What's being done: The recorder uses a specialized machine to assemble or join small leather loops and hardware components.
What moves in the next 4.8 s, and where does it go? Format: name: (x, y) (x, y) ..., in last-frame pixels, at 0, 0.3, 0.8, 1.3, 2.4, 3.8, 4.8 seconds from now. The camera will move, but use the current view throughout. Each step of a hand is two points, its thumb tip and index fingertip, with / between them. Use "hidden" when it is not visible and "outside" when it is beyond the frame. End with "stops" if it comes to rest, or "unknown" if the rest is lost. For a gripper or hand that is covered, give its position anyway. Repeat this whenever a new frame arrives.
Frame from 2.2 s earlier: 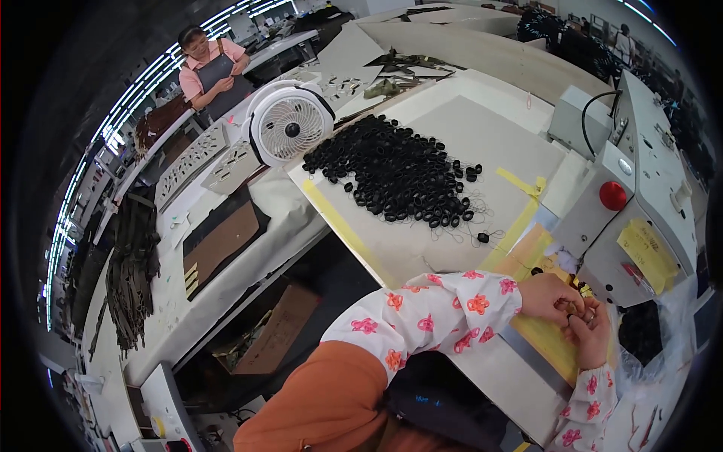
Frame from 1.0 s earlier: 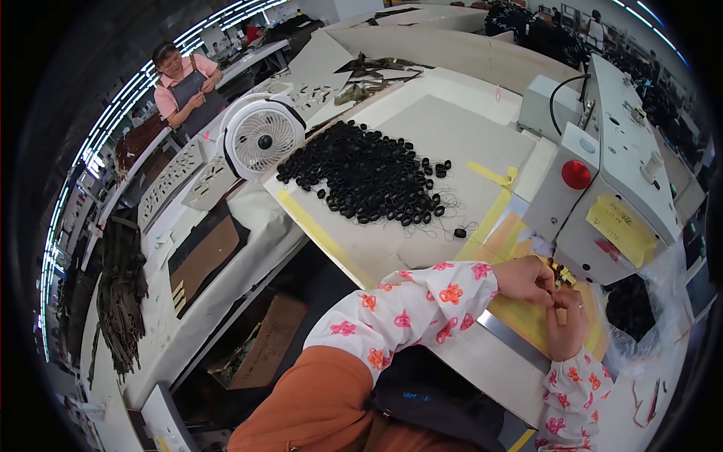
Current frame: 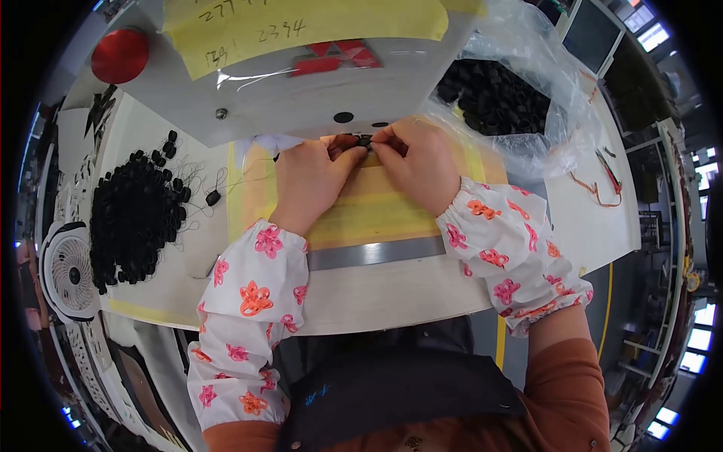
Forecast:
small black leather loop: (365, 141) (363, 142) (365, 142) (366, 142) (360, 135) (360, 155) (368, 148)
left hand: (360, 149)/(350, 143) (354, 149)/(343, 144) (356, 148)/(345, 143) (356, 147)/(340, 151) (355, 176)/(360, 164) (357, 166)/(351, 157) (356, 151)/(349, 150)

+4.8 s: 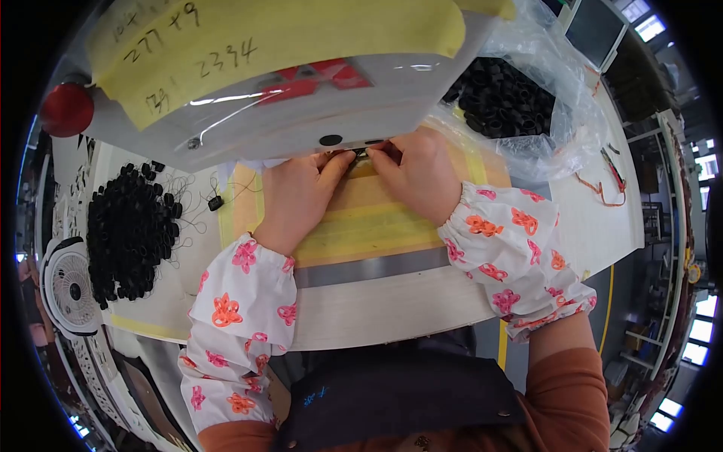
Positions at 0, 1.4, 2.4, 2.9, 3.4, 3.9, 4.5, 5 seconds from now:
small black leather loop: (360, 153) (355, 153) (330, 178) (294, 191) (258, 205) stops
small black leather loop: hidden hidden hidden hidden (467, 113) (377, 169) (363, 178) (360, 165)
left hand: (347, 157)/(340, 156) (340, 157)/(335, 158) (321, 178)/(305, 189) (282, 181)/(277, 163) (346, 156)/(342, 155) (339, 163)/(345, 163) (367, 194)/(360, 173) (347, 167)/(346, 164)
right hand: (379, 150)/(385, 148) (372, 147)/(380, 145) (386, 124)/(399, 126) (443, 98)/(445, 85) (453, 101)/(454, 88) (382, 178)/(372, 158) (372, 174)/(373, 164) (369, 179)/(375, 164)

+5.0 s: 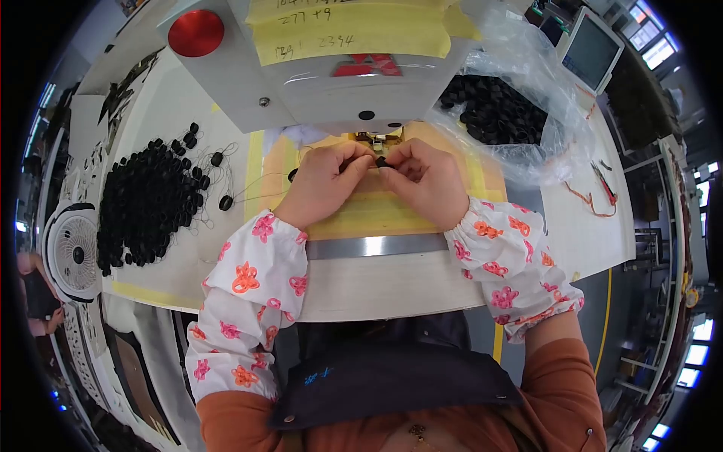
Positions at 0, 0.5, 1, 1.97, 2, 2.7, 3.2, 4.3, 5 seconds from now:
small black leather loop: (380, 162) (391, 170) (393, 164) (387, 168) (387, 168) (381, 164) (375, 160) (377, 143) (379, 145)
left hand: (368, 161)/(367, 160) (382, 171)/(378, 170) (387, 166)/(384, 167) (399, 176)/(385, 169) (397, 176)/(385, 169) (380, 174)/(373, 162) (374, 169)/(364, 161) (367, 148)/(358, 147) (374, 151)/(359, 149)
right hand: (386, 173)/(392, 161) (388, 184)/(401, 175) (393, 174)/(405, 165) (399, 177)/(398, 168) (398, 177)/(397, 167) (390, 172)/(395, 159) (388, 165)/(391, 156) (388, 147)/(394, 140) (395, 147)/(401, 148)

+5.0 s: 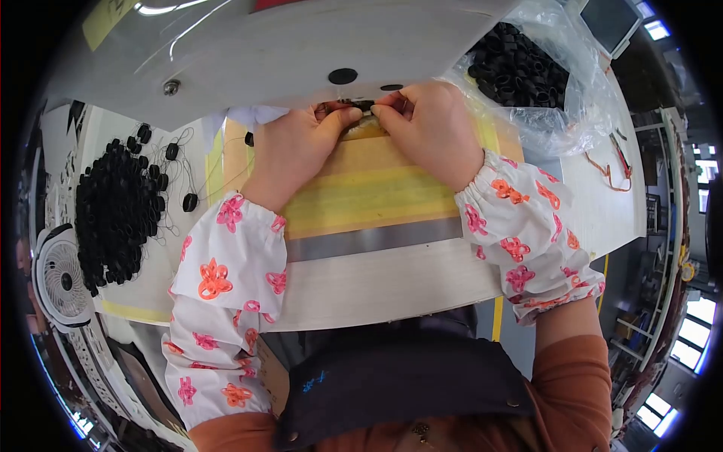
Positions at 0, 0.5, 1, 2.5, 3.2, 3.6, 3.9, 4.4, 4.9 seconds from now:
small black leather loop: (364, 105) (373, 101) (364, 126) (362, 120) (368, 107) stops
left hand: (358, 113)/(340, 111) (360, 104)/(343, 106) (361, 117)/(359, 117) (357, 131)/(349, 123) (352, 116)/(342, 120) (349, 112)/(345, 111) (349, 116)/(342, 116) (347, 116)/(342, 116) (344, 111)/(331, 115)
right hand: (385, 107)/(392, 108) (390, 101)/(396, 102) (400, 94)/(407, 94) (380, 123)/(385, 115) (385, 112)/(393, 106) (386, 110)/(393, 107) (386, 111)/(395, 107) (382, 111)/(394, 110) (373, 106)/(383, 103)

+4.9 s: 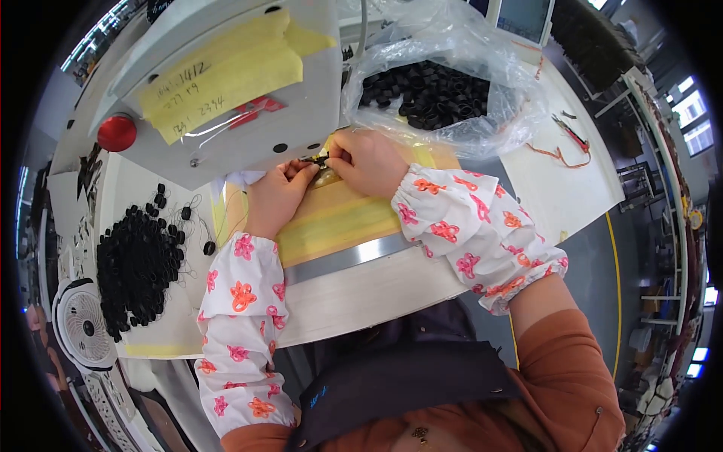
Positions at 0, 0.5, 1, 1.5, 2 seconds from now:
small black leather loop: (321, 160) (259, 200) stops
small black leather loop: hidden hidden hidden (350, 169) (313, 191)
left hand: (313, 168)/(305, 173) (230, 193)/(226, 207) (300, 171)/(291, 170) (315, 179)/(309, 177) (330, 187)/(327, 188)
right hand: (333, 159)/(340, 156) (392, 106)/(399, 100) (386, 105)/(388, 94) (354, 174)/(347, 164) (339, 190)/(320, 171)

